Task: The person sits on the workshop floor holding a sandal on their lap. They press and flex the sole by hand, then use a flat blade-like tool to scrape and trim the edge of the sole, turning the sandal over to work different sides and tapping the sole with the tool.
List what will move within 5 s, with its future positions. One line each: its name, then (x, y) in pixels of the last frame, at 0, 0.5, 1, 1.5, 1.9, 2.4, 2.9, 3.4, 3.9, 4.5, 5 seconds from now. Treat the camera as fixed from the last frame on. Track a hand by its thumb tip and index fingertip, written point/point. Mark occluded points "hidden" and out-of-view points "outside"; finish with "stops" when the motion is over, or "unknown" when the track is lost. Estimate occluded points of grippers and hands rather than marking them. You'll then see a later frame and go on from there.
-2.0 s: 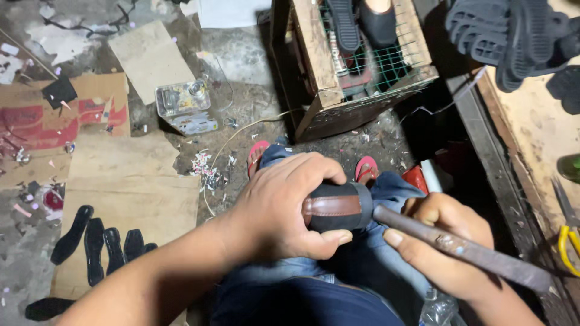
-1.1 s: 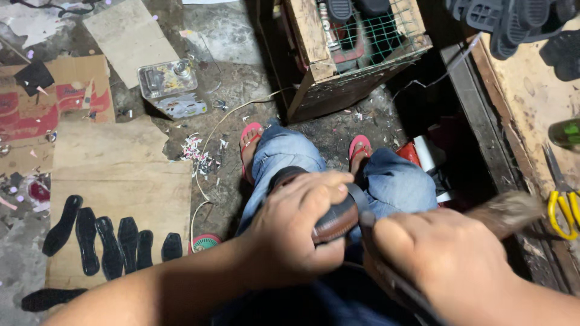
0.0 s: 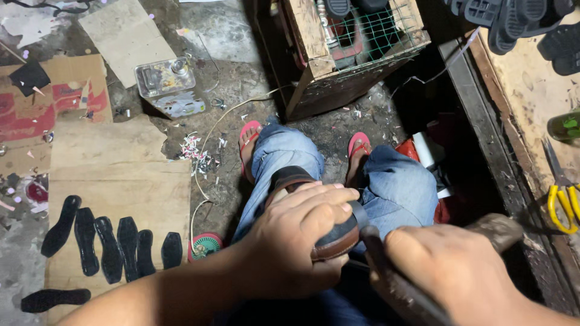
black shoe with brown strap on a last: (328, 231) (329, 236) (307, 223) (344, 189) (341, 196) (338, 195) (340, 191) (344, 191) (348, 189) (353, 190) (355, 189)
cobbler's hammer with flat metal head and wooden handle: (412, 281) (441, 278) (415, 295) (412, 285) (402, 278) (385, 280) (396, 265) (392, 274) (406, 261) (399, 254) (405, 250)
left hand: (337, 258)/(341, 214) (340, 264)/(345, 224) (251, 203)/(280, 197) (332, 182)/(350, 185) (329, 187)/(343, 188) (329, 193)/(344, 194) (331, 187)/(345, 187) (336, 194)/(347, 195) (338, 194)/(352, 193) (342, 200)/(352, 194) (341, 205)/(355, 196)
right hand: (387, 274)/(400, 255) (386, 274)/(412, 271) (382, 283)/(409, 287) (371, 259)/(397, 268) (367, 252)/(390, 262) (358, 253)/(377, 258) (362, 247)/(385, 254) (359, 251)/(381, 256) (370, 249)/(394, 256) (367, 246)/(388, 252) (366, 242)/(390, 250)

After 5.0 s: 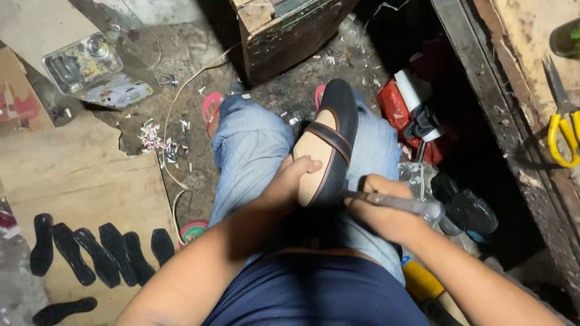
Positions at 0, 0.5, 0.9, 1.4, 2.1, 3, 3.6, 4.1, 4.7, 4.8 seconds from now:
black shoe with brown strap on a last: (328, 145) (332, 148) (332, 149) (283, 168) (280, 168) (271, 182) (269, 197) (292, 189) (322, 200) (322, 200)
cobbler's hammer with flat metal head and wooden handle: (388, 201) (378, 228) (391, 199) (388, 178) (358, 167) (417, 204) (379, 160) (466, 194) (456, 240) (450, 250)
left hand: (315, 165)/(329, 152) (319, 165)/(330, 161) (321, 164)/(333, 161) (273, 184)/(298, 180) (276, 202)/(283, 182) (230, 180)/(263, 158) (304, 216)/(286, 158) (319, 222)/(309, 156) (340, 232)/(342, 171) (340, 230)/(342, 173)
right hand: (346, 200)/(372, 203) (342, 209)/(365, 210) (353, 199)/(377, 201) (355, 197)/(358, 196) (328, 187)/(337, 188) (352, 219)/(382, 192) (327, 167)/(330, 162) (421, 218)/(452, 147) (391, 230)/(390, 189) (389, 228)/(384, 193)

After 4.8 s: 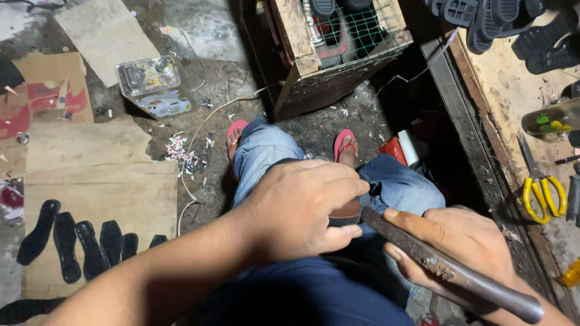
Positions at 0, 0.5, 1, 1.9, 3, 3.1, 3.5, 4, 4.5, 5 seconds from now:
black shoe with brown strap on a last: (344, 210) (299, 189) (334, 209) (339, 172) (277, 190) (279, 191) (284, 165) (316, 205) (299, 180) (292, 181)
cobbler's hammer with flat metal head and wooden handle: (442, 264) (415, 267) (458, 229) (448, 217) (385, 141) (317, 134) (385, 156) (392, 198) (398, 218) (410, 231)
left hand: (356, 236)/(363, 190) (346, 233)/(359, 193) (347, 233)/(351, 188) (352, 200)/(361, 151) (289, 163)/(267, 134) (289, 159)/(268, 130) (296, 175)/(270, 123) (267, 193)/(247, 173) (282, 164)/(289, 147) (266, 162)/(281, 151)
right hand: (393, 246)/(393, 212) (391, 264)/(374, 207) (402, 238)/(391, 210) (379, 198)/(385, 170) (340, 160)/(341, 119) (316, 156)/(302, 120) (363, 165)/(360, 154) (359, 209)/(357, 189) (377, 224)/(375, 202) (390, 236)/(388, 214)

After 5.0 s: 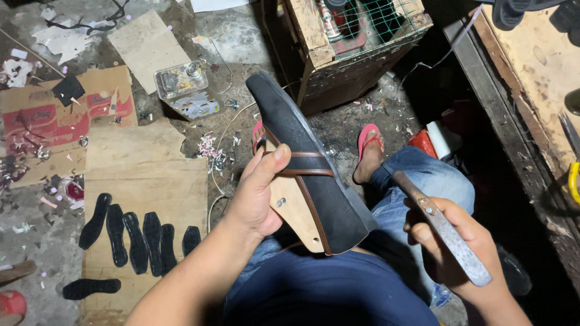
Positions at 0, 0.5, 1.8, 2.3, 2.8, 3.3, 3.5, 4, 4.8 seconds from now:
black shoe with brown strap on a last: (308, 168) (271, 156) (277, 162) (279, 163) (285, 166) (288, 168) (295, 188) stops
cobbler's hammer with flat metal head and wooden handle: (437, 222) (394, 220) (355, 218) (345, 188) (355, 189) (370, 216) (390, 223) (357, 218) (349, 218)
left hand: (282, 149)/(297, 140) (259, 136)/(261, 123) (268, 114)/(257, 120) (271, 120)/(255, 122) (285, 125)/(262, 121) (288, 130)/(266, 114) (298, 137)/(287, 119) (310, 135)/(286, 122) (305, 133)/(283, 112)
right hand: (414, 227)/(413, 204) (364, 218)/(362, 185) (330, 204)/(334, 187) (324, 188)/(328, 169) (326, 185)/(338, 161) (341, 219)/(345, 202) (356, 223)/(362, 201) (331, 207)/(344, 193) (323, 201)/(340, 194)

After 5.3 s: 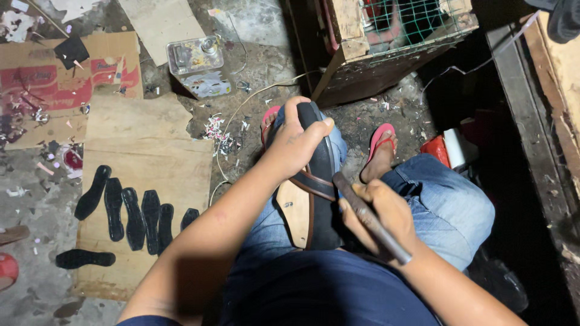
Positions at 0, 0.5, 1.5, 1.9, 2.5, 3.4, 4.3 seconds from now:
black shoe with brown strap on a last: (314, 181) (313, 181) (317, 184) (321, 189) (320, 190) (349, 205) (330, 193)
cobbler's hammer with flat metal head and wooden handle: (370, 217) (364, 195) (381, 222) (371, 156) (372, 140) (412, 247) (429, 192)
left hand: (326, 123)/(304, 104) (315, 113)/(304, 102) (312, 109)/(311, 104) (325, 113)/(319, 105) (324, 113)/(319, 102) (367, 193)/(367, 145) (350, 167)/(349, 142)
right hand: (342, 198)/(358, 185) (341, 195)/(350, 169) (353, 212)/(364, 190) (340, 141)/(356, 122) (342, 132)/(355, 116) (386, 237)/(412, 219) (404, 186)/(411, 168)

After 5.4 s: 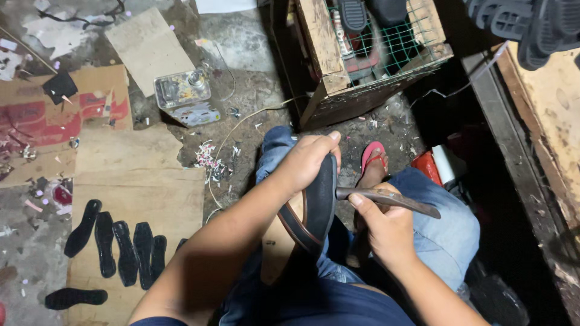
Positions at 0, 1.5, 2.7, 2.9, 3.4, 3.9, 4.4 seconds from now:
black shoe with brown strap on a last: (308, 213) (320, 207) (340, 231) (307, 208) (347, 231) (345, 227) (369, 229)
cobbler's hammer with flat metal head and wooden handle: (385, 199) (377, 187) (447, 235) (454, 261) (456, 271) (462, 244) (505, 234)
left hand: (334, 134)/(337, 164) (344, 227)/(325, 169) (356, 259)/(365, 214) (360, 276)/(374, 245) (364, 262)/(386, 218) (364, 248)/(375, 212) (397, 269)/(397, 198)
right hand: (354, 197)/(363, 203) (371, 183)/(370, 186) (395, 252)/(417, 244) (394, 287)/(428, 283) (397, 273)/(421, 279) (397, 249)/(421, 253) (431, 237)/(461, 236)

